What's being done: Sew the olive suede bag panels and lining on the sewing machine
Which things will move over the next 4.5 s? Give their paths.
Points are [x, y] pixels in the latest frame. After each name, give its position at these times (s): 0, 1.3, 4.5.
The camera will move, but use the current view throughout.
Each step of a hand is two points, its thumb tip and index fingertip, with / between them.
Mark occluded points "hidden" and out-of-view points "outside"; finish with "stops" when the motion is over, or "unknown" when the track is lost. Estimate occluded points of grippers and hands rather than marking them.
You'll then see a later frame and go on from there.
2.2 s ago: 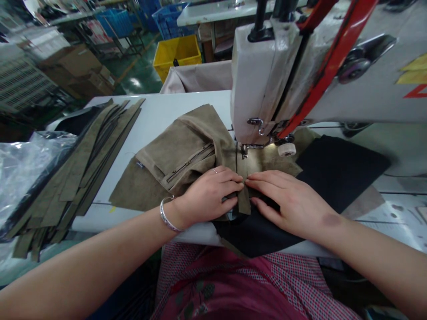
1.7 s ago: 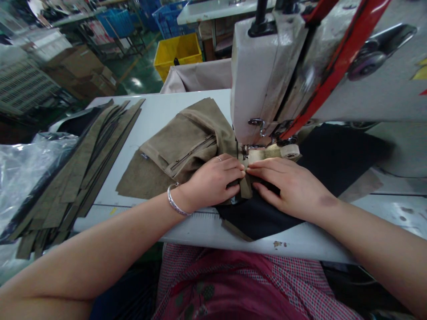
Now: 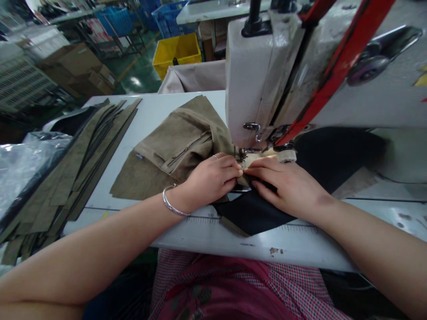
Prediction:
olive suede bag panel with zipper and black lining: [236, 160] [238, 156] [214, 206]
right hand: [256, 182]/[245, 174] [257, 177]/[245, 169] [263, 167]/[254, 166]

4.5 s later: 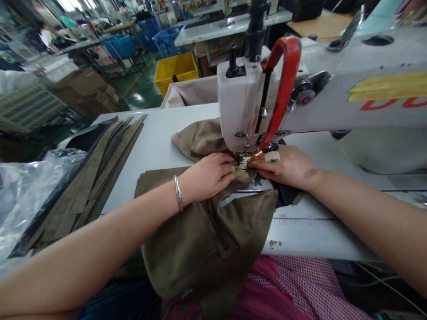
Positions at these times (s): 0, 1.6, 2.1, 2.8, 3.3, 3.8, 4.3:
olive suede bag panel with zipper and black lining: [217, 206] [219, 205] [217, 204] [219, 205] [219, 205] [216, 195] [275, 196]
left hand: [236, 178]/[237, 171] [236, 178]/[242, 170] [236, 176]/[242, 169] [237, 173]/[241, 167] [238, 172]/[241, 167] [207, 169]/[205, 161] [245, 209]/[258, 206]

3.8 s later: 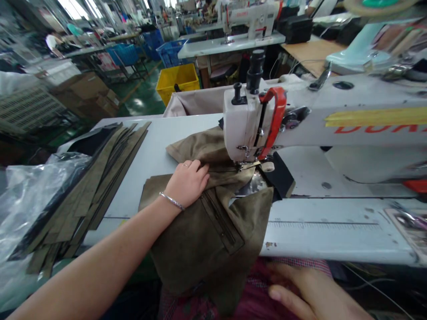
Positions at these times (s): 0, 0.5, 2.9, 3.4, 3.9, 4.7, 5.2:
olive suede bag panel with zipper and black lining: [217, 200] [270, 201] [260, 204] [260, 204] stops
left hand: [209, 176]/[207, 168] [244, 213]/[256, 211] [240, 196]/[245, 182] [240, 195]/[245, 181] [240, 196]/[244, 183] [208, 277]/[232, 242] [209, 249]/[224, 232]
right hand: [269, 305]/[254, 282] [353, 208]/[335, 188] unknown

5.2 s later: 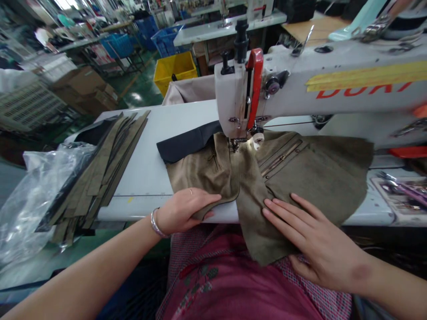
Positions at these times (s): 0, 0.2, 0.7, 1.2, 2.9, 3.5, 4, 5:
olive suede bag panel with zipper and black lining: [254, 178] [255, 177] [273, 174] [267, 165] [261, 168] [263, 168] [262, 162] [262, 151]
left hand: [208, 214]/[220, 199] [228, 214]/[230, 199] [247, 196]/[253, 186] [230, 221]/[237, 186] [232, 166]/[225, 170] [225, 215]/[239, 193] [229, 205]/[238, 189] [226, 181]/[235, 165]
right hand: [288, 247]/[268, 217] [284, 195]/[268, 183] [301, 141]/[307, 138] [255, 192]/[245, 182] [254, 213]/[241, 198] [254, 211]/[240, 194] [252, 204]/[240, 190] [247, 177]/[237, 167]

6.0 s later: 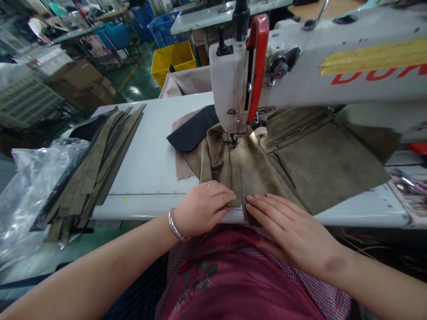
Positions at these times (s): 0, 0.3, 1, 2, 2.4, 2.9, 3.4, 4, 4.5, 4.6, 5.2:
olive suede bag panel with zipper and black lining: [264, 160] [266, 162] [264, 159] [263, 165] [261, 159] [260, 149] [255, 142] [252, 139] stops
left hand: [230, 205]/[237, 198] [227, 201]/[238, 194] [233, 220]/[245, 208] [238, 217]/[248, 199] [238, 210]/[246, 195] [237, 193]/[245, 179] [237, 177]/[243, 166] [233, 163]/[240, 152] [235, 165]/[238, 162] [234, 167]/[239, 162] [233, 173]/[238, 169]
right hand: [261, 229]/[247, 207] [268, 228]/[251, 213] [265, 231]/[251, 223] [261, 228]/[252, 225] [257, 223]/[251, 222] [252, 203]/[250, 204] [246, 184]/[247, 186] [244, 170]/[244, 172] [247, 170]/[243, 171] stops

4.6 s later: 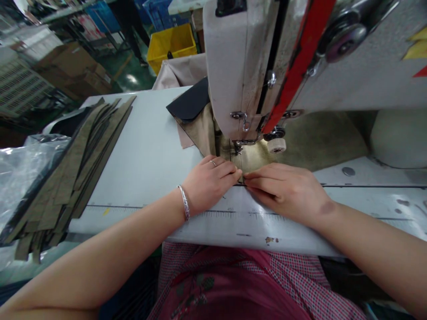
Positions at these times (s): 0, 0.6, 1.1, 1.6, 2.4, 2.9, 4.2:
olive suede bag panel with zipper and black lining: [258, 149] [256, 148] [250, 145] [240, 141] [213, 119] hidden [166, 153]
left hand: [236, 180]/[242, 174] [234, 188]/[241, 183] [233, 183]/[238, 180] [231, 167]/[238, 164] [215, 150]/[224, 137] unknown
right hand: [253, 187]/[248, 187] [253, 190]/[247, 187] [251, 187]/[242, 180] [250, 175]/[241, 164] [250, 171]/[242, 162] [251, 170]/[242, 163] [195, 195]/[202, 171]

